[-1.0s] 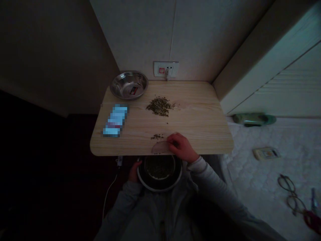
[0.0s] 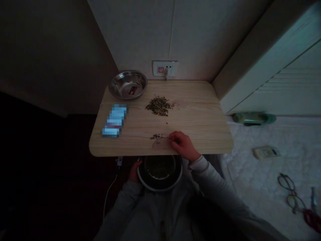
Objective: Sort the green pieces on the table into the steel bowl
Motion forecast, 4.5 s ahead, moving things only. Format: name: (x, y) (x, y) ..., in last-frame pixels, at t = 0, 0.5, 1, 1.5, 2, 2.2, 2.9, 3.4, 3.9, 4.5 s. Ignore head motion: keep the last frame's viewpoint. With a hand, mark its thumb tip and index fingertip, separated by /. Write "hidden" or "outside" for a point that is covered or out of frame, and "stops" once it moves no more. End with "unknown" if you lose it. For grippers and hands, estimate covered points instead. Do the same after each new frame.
clear plastic semicircular scraper: (161, 144) (160, 137) (163, 136) (161, 136) (162, 138) (160, 139) (152, 146) (152, 149) (153, 149) (164, 136)
steel bowl of green beans with white-rimmed basin: (160, 170) (159, 170) (159, 170) (160, 170) (159, 169) (158, 169) (152, 168) (152, 167) (153, 167) (156, 168)
left hand: (143, 161)/(144, 161) (142, 161)/(143, 162) (143, 161)/(145, 160) (144, 161)/(145, 160) (142, 160)/(145, 159) (141, 160)/(142, 159) (136, 160)/(136, 161) (136, 160)/(136, 161) (136, 161)/(137, 160) (139, 160)/(140, 159)
right hand: (172, 142)/(169, 140) (170, 136)/(169, 135) (173, 136)/(171, 134) (172, 136)/(169, 133) (171, 138)/(169, 135) (170, 139)/(168, 137) (161, 147)/(159, 143) (161, 148)/(159, 145) (162, 148)/(160, 145) (175, 137)/(172, 134)

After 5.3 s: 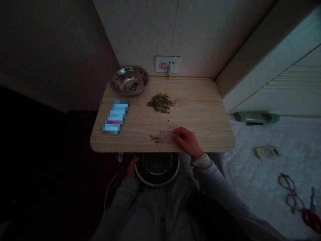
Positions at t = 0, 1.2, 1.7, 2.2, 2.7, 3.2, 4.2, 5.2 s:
clear plastic semicircular scraper: (165, 137) (163, 141) (163, 143) (163, 145) (168, 137) (167, 139) (166, 140) (177, 132)
left hand: (140, 157)/(142, 156) (140, 157)/(142, 156) (141, 156)/(142, 155) (141, 157)/(142, 156) (141, 157)/(141, 156) (140, 157)/(142, 156) (141, 156)/(142, 155) (142, 168)/(145, 168)
right hand: (175, 137)/(173, 135) (173, 141)/(171, 138) (173, 141)/(170, 139) (173, 143)/(171, 141) (178, 137)/(177, 135) (177, 139)/(175, 137) (176, 140)/(174, 138) (186, 134)/(185, 132)

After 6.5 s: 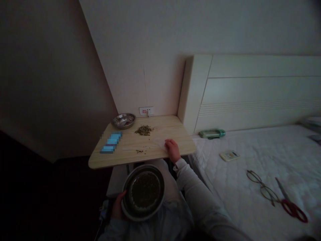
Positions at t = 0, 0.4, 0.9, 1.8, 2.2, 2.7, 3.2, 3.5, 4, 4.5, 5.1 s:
clear plastic semicircular scraper: (161, 144) (160, 142) (160, 143) (152, 150) (152, 151) (151, 152) (152, 154) (152, 152) (150, 155) (146, 154) (142, 148)
steel bowl of green beans with white-rimmed basin: (143, 192) (144, 188) (144, 186) (145, 184) (145, 183) (144, 181) (145, 175) (144, 175) (143, 175) (143, 177) (140, 180)
left hand: (128, 193)/(128, 192) (128, 189)/(129, 187) (130, 187)/(131, 185) (132, 184)/(134, 181) (131, 184)/(133, 180) (130, 181)/(133, 178) (134, 180)/(136, 173) (133, 179)/(134, 173) (132, 181)/(134, 173) (133, 180)/(135, 173) (130, 186)/(133, 181)
right hand: (166, 143)/(166, 142) (166, 143)/(166, 142) (166, 143)/(166, 142) (159, 149)/(158, 148) (159, 150)/(158, 149) (158, 151)/(157, 150) (158, 151)/(158, 150) (158, 150)/(157, 149) (156, 152)/(155, 152) (153, 152)/(152, 151) (147, 148)/(147, 147)

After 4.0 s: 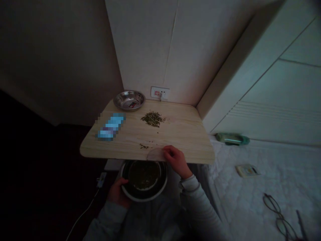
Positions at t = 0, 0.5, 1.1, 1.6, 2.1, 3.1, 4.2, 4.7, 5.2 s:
clear plastic semicircular scraper: (156, 154) (152, 152) (147, 143) (153, 136) (156, 139) (156, 139) (155, 141) stops
steel bowl of green beans with white-rimmed basin: (144, 177) (143, 178) (140, 180) (140, 179) (143, 177) (137, 178) (141, 177) stops
left hand: (131, 182)/(133, 172) (132, 181)/(135, 171) (127, 185)/(131, 179) (128, 181)/(130, 177) (130, 178)/(133, 173) (123, 180)/(127, 175) (126, 178)/(131, 172) stops
right hand: (165, 153)/(163, 152) (161, 152)/(159, 150) (154, 145)/(153, 142) (162, 138)/(160, 137) (163, 139)/(161, 137) (164, 140)/(162, 139) (163, 141)/(162, 140) (163, 142)/(161, 141) (162, 144)/(161, 143)

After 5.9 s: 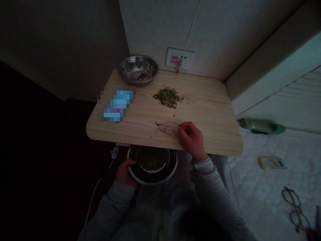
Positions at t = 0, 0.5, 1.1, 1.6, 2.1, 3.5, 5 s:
clear plastic semicircular scraper: (170, 129) (167, 129) (162, 132) (160, 140) (163, 138) (151, 141) (171, 124)
left hand: (137, 162)/(142, 154) (136, 162)/(143, 152) (137, 161)/(142, 155) (137, 162)/(142, 155) (138, 161)/(143, 156) (132, 163)/(138, 158) (141, 162)/(145, 156)
right hand: (180, 129)/(179, 128) (177, 131)/(175, 129) (172, 135)/(170, 132) (171, 140)/(168, 137) (173, 138)/(169, 134) (162, 142)/(157, 138) (180, 129)/(179, 124)

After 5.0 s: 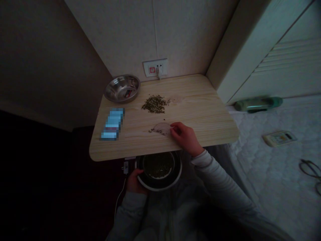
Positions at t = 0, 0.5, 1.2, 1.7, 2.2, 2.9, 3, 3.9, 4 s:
clear plastic semicircular scraper: (162, 129) (162, 124) (167, 117) (153, 123) (152, 130) (161, 132) (162, 132) (168, 125) (168, 126)
steel bowl of green beans with white-rimmed basin: (159, 168) (157, 169) (157, 170) (156, 171) (157, 172) (160, 171) (161, 170) (165, 171) (165, 172)
left hand: (145, 171)/(147, 165) (144, 171)/(146, 165) (144, 171)/(144, 168) (144, 174)/(145, 170) (145, 175)/(145, 170) (148, 173)/(152, 164) (148, 173)/(152, 164) (151, 171)/(154, 170) (151, 172)/(154, 169)
right hand: (172, 131)/(170, 127) (172, 125)/(171, 122) (176, 116)/(174, 114) (162, 121)/(159, 119) (162, 128)/(159, 127) (170, 128)/(165, 130) (170, 128)/(166, 130) (178, 124)/(173, 122) (178, 125)/(172, 122)

